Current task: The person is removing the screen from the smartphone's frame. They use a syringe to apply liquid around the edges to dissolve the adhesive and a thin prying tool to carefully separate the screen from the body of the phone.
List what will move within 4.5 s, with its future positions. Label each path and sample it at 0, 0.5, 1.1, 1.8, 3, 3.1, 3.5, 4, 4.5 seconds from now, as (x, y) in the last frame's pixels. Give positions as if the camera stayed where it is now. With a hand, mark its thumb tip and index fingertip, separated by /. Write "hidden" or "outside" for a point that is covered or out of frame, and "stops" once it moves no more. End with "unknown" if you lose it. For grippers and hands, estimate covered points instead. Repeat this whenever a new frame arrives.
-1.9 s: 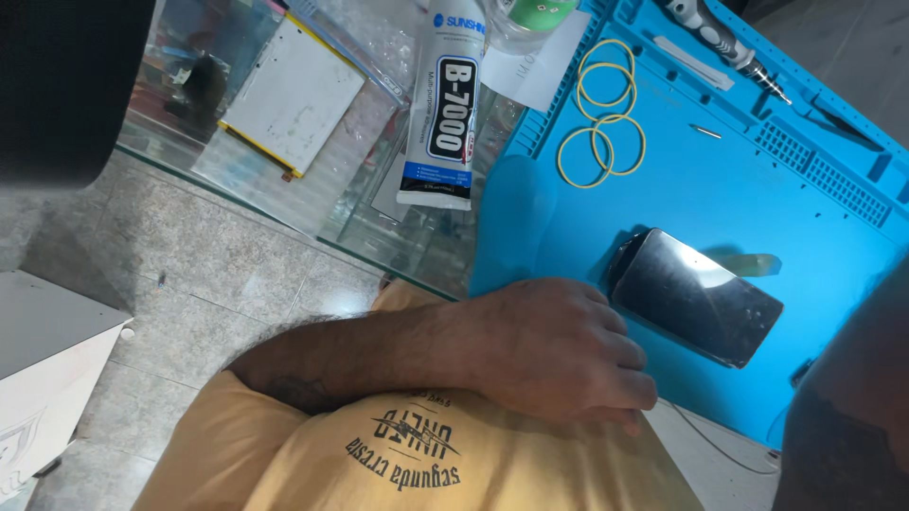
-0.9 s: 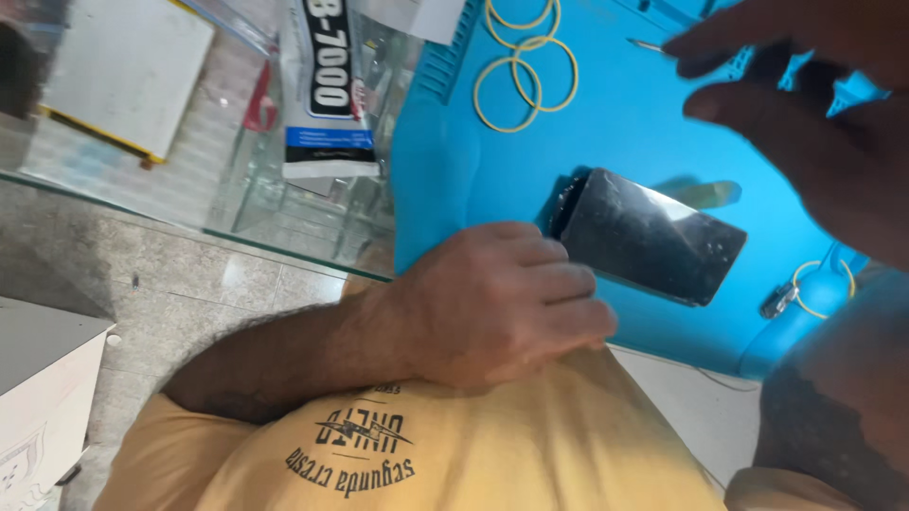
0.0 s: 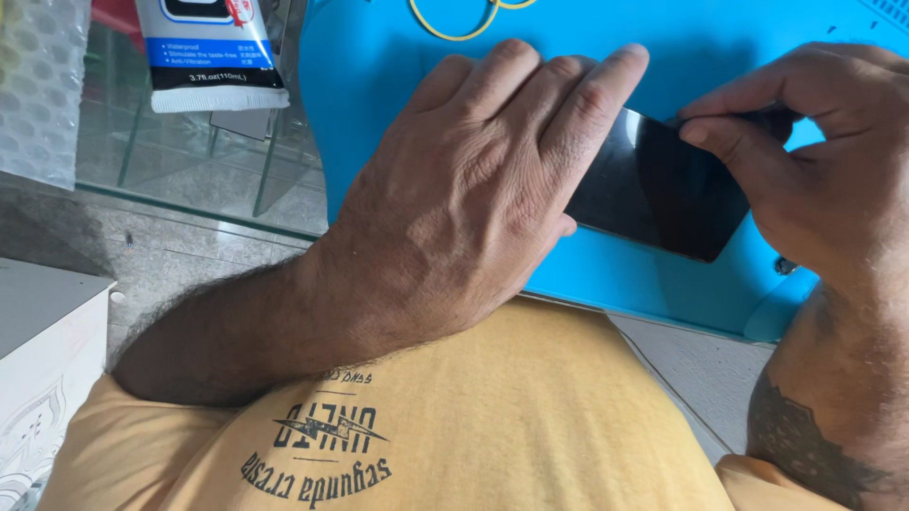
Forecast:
black smartphone: (633, 179) (632, 176) (630, 171) (626, 166) (629, 159) (636, 158) (654, 155) (656, 154) (664, 152)
thin translucent prying tool: (710, 116) (695, 110) (667, 101) (670, 80) (646, 101) (658, 105) hidden hidden hidden
left hand: (572, 213)/(630, 52) (571, 215)/(634, 54) (584, 119)/(636, 49) (588, 113)/(634, 37) (583, 234)/(628, 23) (580, 232)/(633, 25) (580, 228)/(654, 12) (578, 220)/(653, 20) (586, 222)/(668, 7)
right hand: (680, 114)/(694, 110) (672, 111)/(681, 109) (651, 97)/(669, 96) (624, 80)/(641, 88) (646, 79)/(643, 97) (659, 89)/(654, 98) (722, 78)/(685, 91) (738, 82)/(698, 96) (762, 97)/(726, 93)

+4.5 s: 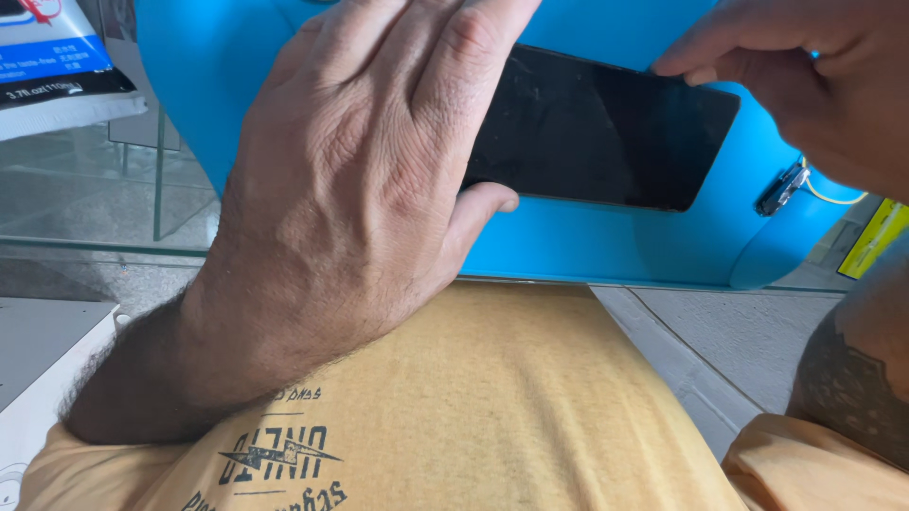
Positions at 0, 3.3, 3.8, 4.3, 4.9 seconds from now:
black smartphone: (574, 125) (621, 125) (547, 114) (556, 72) (579, 90)
thin translucent prying tool: hidden hidden (689, 59) (576, 220) (558, 230)
left hand: (525, 210)/outside (590, 200)/(709, 0) (498, 195)/outside (507, 73)/outside (556, 270)/(559, 18)

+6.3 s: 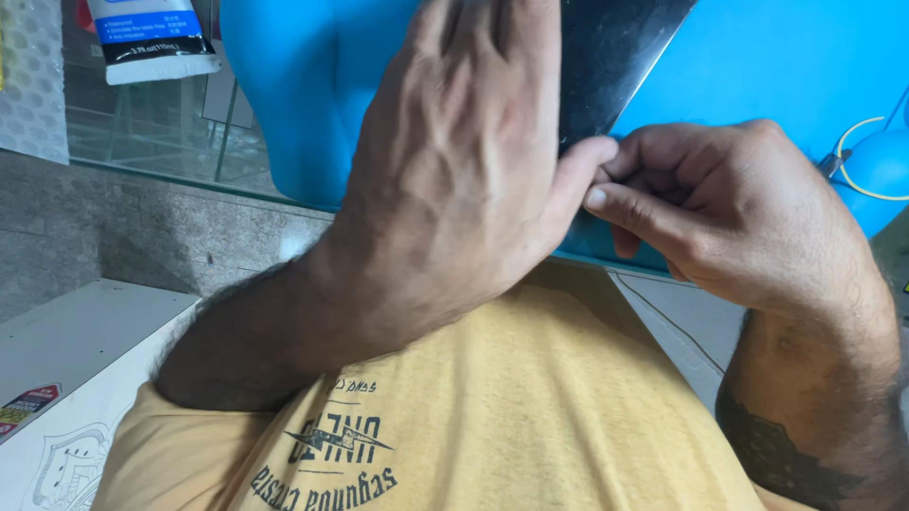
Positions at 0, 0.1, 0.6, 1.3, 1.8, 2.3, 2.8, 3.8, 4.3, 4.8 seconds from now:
black smartphone: (596, 57) (627, 40) (670, 40) (658, 70) (652, 84) (646, 90) (638, 82) (638, 89) (634, 95) (622, 98)
thin translucent prying tool: hidden hidden hidden (609, 185) (615, 200) (632, 199) (604, 207) (597, 199) stops
left hand: (618, 148)/outside (638, 108)/(570, 23) (536, 49)/(601, 67) (585, 214)/outside (579, 206)/(608, 4) (582, 204)/(600, 2) (580, 178)/(592, 1) (587, 168)/outside (577, 145)/(610, 9) (566, 118)/(607, 6)
right hand: (591, 194)/(593, 201) (589, 188)/(587, 205) (599, 191)/(602, 217) (610, 200)/(641, 199) (629, 194)/(643, 215) (661, 205)/(648, 194) (630, 215)/(626, 213) (645, 201)/(609, 192) (623, 186)/(612, 187) (617, 189)/(612, 187)

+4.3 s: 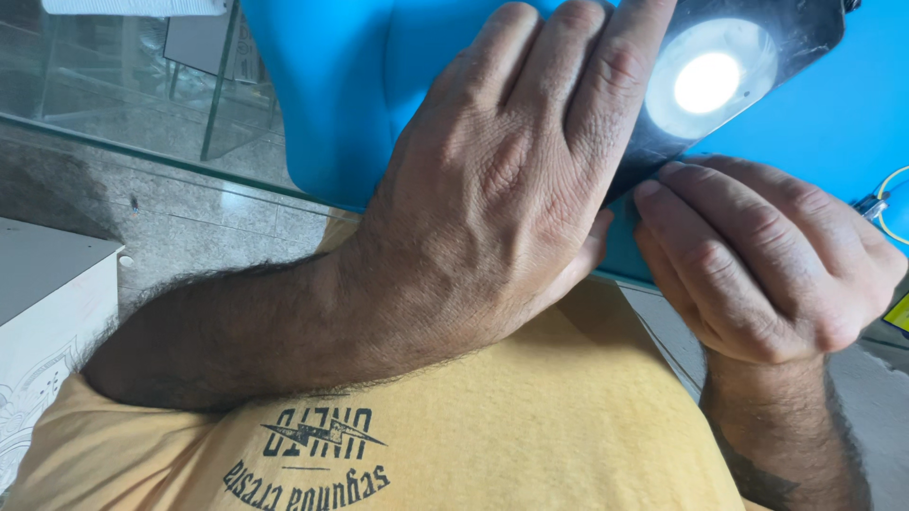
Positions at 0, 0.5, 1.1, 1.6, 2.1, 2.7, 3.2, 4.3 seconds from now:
black smartphone: (682, 89) (672, 92) (671, 94) (674, 98) (671, 88) (664, 71) (652, 76) (649, 87)
thin translucent prying tool: (628, 203) (629, 203) (634, 200) (638, 198) (629, 188) (631, 175) (626, 171) (636, 180)
left hand: (609, 141)/outside (605, 111)/outside (614, 85)/outside (623, 85)/outside (622, 105)/outside (582, 195)/(632, 11) (582, 187)/(613, 6) (569, 110)/outside
right hand: (659, 188)/(644, 188) (652, 190)/(643, 188) (661, 184)/(644, 180) (666, 175)/(651, 185) (662, 169)/(638, 170) (682, 180)/(641, 170) (654, 170)/(636, 171) (665, 176)/(649, 179)

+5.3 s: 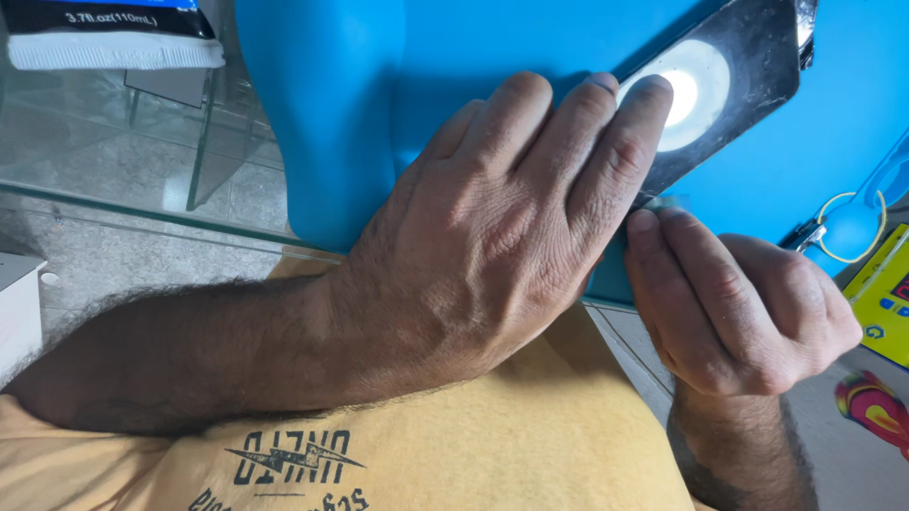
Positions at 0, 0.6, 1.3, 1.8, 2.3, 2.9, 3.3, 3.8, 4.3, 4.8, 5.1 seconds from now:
black smartphone: (675, 131) (697, 128) (697, 124) (697, 130) (700, 129) (700, 130) (701, 128) (702, 130) (698, 127) (700, 119) (710, 109)
thin translucent prying tool: (653, 206) (702, 221) (725, 210) (763, 178) (804, 143) (839, 105) (852, 95) (842, 100) (829, 103) (822, 116) (832, 105)
left hand: (634, 159)/(664, 82) (620, 303)/(655, 97) (643, 265)/(630, 78) (638, 275)/(626, 90) (641, 278)/(626, 88) (641, 281)/(628, 91) (640, 274)/(629, 92) (641, 267)/(628, 95) (629, 284)/(631, 98) (665, 227)/(661, 52) (663, 197)/(656, 54)
right hand: (672, 212)/(632, 220) (692, 226)/(684, 254) (692, 206)/(697, 251) (733, 169)/(732, 220) (771, 138)/(765, 199) (810, 101)/(799, 175) (821, 93)/(810, 162) (825, 111)/(815, 157) (814, 110)/(812, 165) (786, 118)/(788, 170) (800, 102)/(798, 166)

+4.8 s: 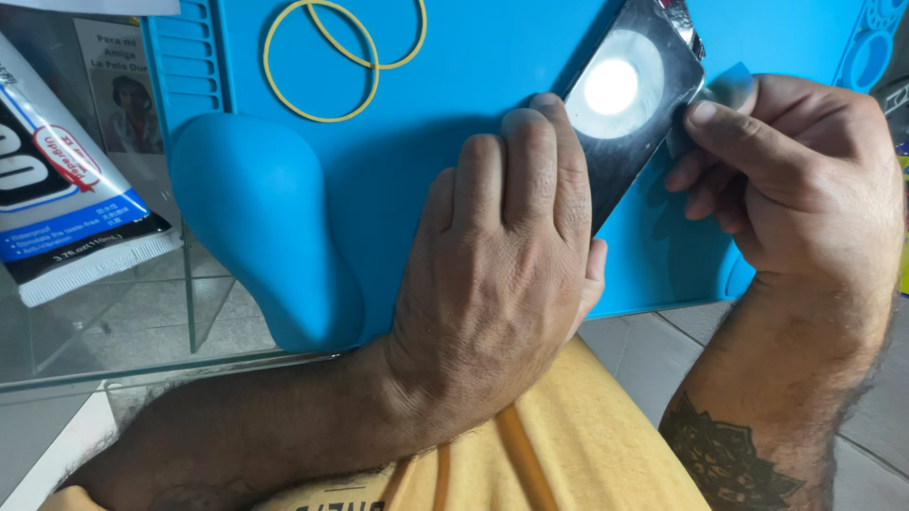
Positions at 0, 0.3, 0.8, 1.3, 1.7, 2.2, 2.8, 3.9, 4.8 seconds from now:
black smartphone: (604, 135) (607, 129) (609, 127) (610, 123) (612, 120) (609, 114) stops
thin translucent prying tool: (719, 97) (724, 86) (736, 70) (750, 44) (751, 58) (748, 44) (736, 32) (715, 15) (696, 3)
left hand: (605, 225)/(549, 95) (593, 204)/(545, 99) (570, 183)/(543, 99) (575, 192)/(548, 101) (577, 174)/(548, 100) (579, 174)/(546, 101) (561, 147)/(539, 100) (558, 131)/(538, 99) (552, 134)/(537, 96)
right hand: (690, 104)/(702, 150) (697, 87)/(709, 144) (712, 69)/(721, 128) (722, 48)/(738, 102) (724, 75)/(752, 94) (723, 62)/(755, 65) (718, 55)/(767, 53) (705, 37)/(750, 31) (696, 15)/(730, 19)

